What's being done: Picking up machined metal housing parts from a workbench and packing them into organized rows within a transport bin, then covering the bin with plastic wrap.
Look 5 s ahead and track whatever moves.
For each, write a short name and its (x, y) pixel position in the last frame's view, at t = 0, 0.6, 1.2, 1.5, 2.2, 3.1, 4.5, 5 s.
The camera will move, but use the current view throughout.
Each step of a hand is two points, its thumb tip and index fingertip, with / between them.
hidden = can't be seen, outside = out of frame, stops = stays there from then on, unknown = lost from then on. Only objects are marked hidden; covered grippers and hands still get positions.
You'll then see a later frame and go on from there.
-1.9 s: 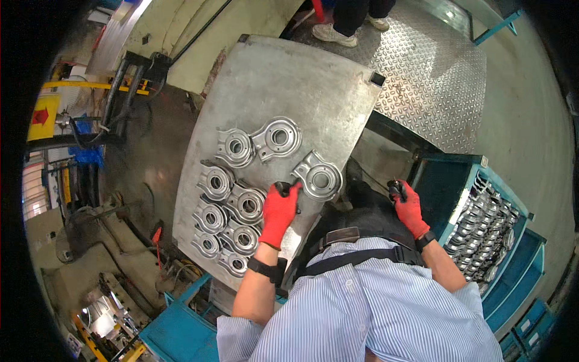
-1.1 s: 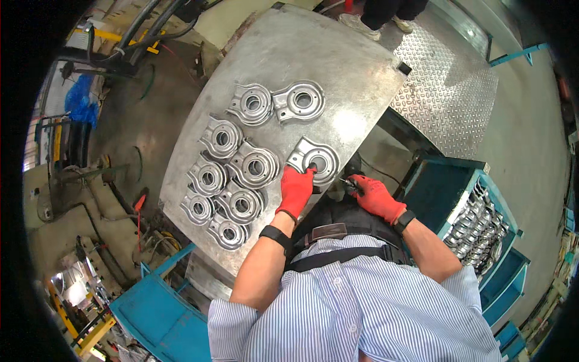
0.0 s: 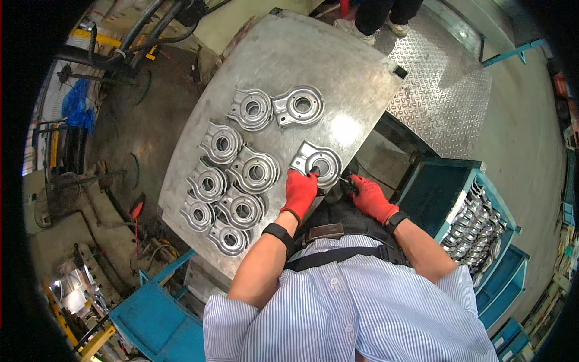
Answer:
handheld deburring tool: (349, 185) (350, 183) (355, 184) (374, 185) (366, 194) (405, 165) (420, 172) (411, 176)
stamped metal housing: (318, 166) (320, 166) (325, 165) (308, 187) (226, 230) hidden hidden (227, 238)
left hand: (313, 171)/(301, 166) (314, 170)/(301, 166) (319, 171)/(308, 164) (299, 193)/(287, 184) (229, 243)/(216, 241) (198, 11)/(173, 5) unknown
right hand: (351, 193)/(351, 177) (350, 194)/(351, 176) (355, 190)/(353, 176) (369, 191)/(366, 179) (360, 202)/(361, 189) (400, 169)/(404, 163) (418, 175)/(418, 176) (409, 177)/(410, 173)

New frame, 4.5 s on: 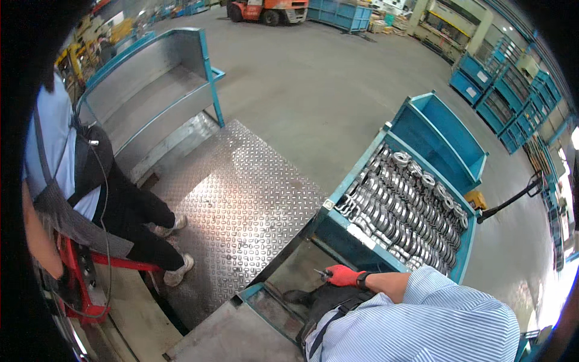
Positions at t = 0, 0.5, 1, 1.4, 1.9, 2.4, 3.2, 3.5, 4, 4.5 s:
handheld deburring tool: (323, 273) (325, 287) (347, 305) (345, 304) (338, 313) (347, 330) (345, 347) stops
right hand: (325, 278)/(326, 275) (326, 291)/(322, 286) (350, 309)/(343, 307) (347, 310)/(340, 307) (341, 315)/(334, 314) (352, 331)/(341, 331) (353, 344)/(339, 347) stops

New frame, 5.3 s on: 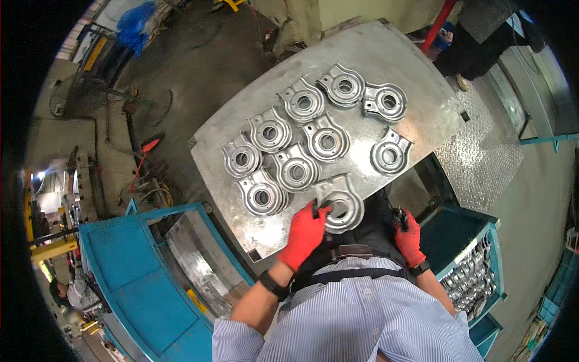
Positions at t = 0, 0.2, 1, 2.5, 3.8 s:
handheld deburring tool: (401, 218) (400, 218) (408, 218) (387, 204) (389, 201)
stamped metal housing: (339, 206) (281, 203) (256, 195) stops
stamped metal housing: (390, 155) (390, 155) (390, 155) (373, 173) (372, 172)
left hand: (324, 209)/(319, 204) (267, 208)/(257, 205) (344, 189)/(336, 166) (366, 177)/(359, 174) (365, 178)/(357, 175)
right hand: (397, 223)/(401, 210) (397, 222)/(400, 209) (402, 223)/(409, 210) (386, 212)/(390, 199) (387, 210)/(392, 198)

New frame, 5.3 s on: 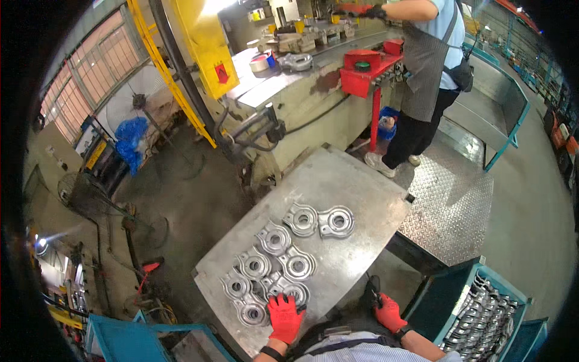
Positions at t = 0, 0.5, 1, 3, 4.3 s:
handheld deburring tool: (375, 297) (378, 299) (374, 296) (428, 280) (425, 276)
stamped metal housing: (289, 293) (289, 294) (281, 292) hidden (276, 290)
stamped metal housing: (297, 62) hidden hidden hidden (351, 248)
left hand: (306, 311)/(291, 296) (296, 319)/(296, 304) (285, 317)/(290, 308) (290, 74)/(279, 62) (346, 252)/(345, 246)
right hand: (374, 305)/(379, 296) (375, 304)/(377, 294) (372, 301)/(373, 294) (424, 280)/(424, 285) (423, 283)/(424, 277)

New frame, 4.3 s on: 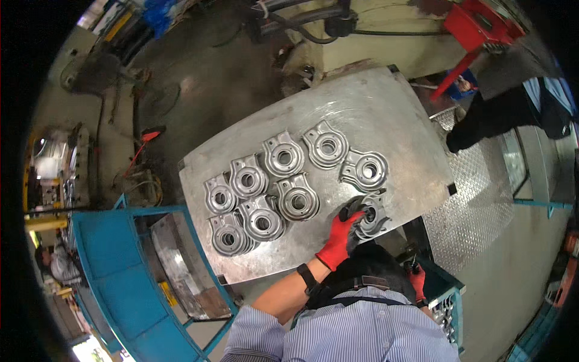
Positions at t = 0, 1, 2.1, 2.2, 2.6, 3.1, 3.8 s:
handheld deburring tool: (413, 263) (383, 284) (349, 261) (349, 262) (349, 261) (347, 262) (351, 259)
stamped metal housing: (369, 211) (380, 210) (339, 230) stops
stamped metal housing: (371, 224) (389, 238) stops
left hand: (361, 213)/(363, 201) (368, 210)/(361, 201) (331, 237)/(325, 235) (333, 237)/(327, 235) (331, 236)/(325, 235) stops
right hand: (408, 268)/(411, 263) (377, 285)/(385, 278) (346, 268)/(354, 256) stops

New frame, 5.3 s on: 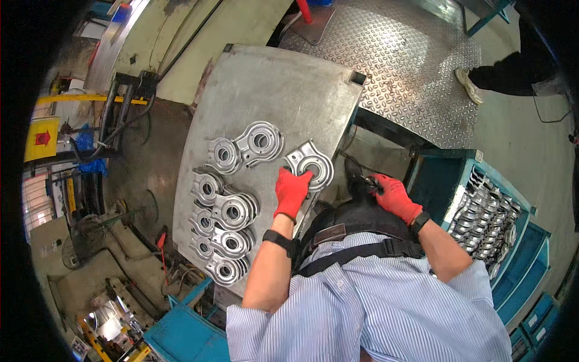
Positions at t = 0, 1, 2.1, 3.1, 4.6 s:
handheld deburring tool: (374, 186) (338, 194) (336, 190) (337, 193) (359, 133)
stamped metal housing: (310, 168) (296, 184) (297, 184) (295, 186) (231, 192)
left hand: (307, 174)/(290, 168) (300, 192)/(295, 190) (303, 191)/(298, 189) (301, 191)/(298, 194) (379, 163)/(373, 149)
right hand: (373, 193)/(372, 176) (342, 201)/(338, 188) (343, 199)/(338, 184) (345, 200)/(338, 185) (365, 146)/(360, 117)

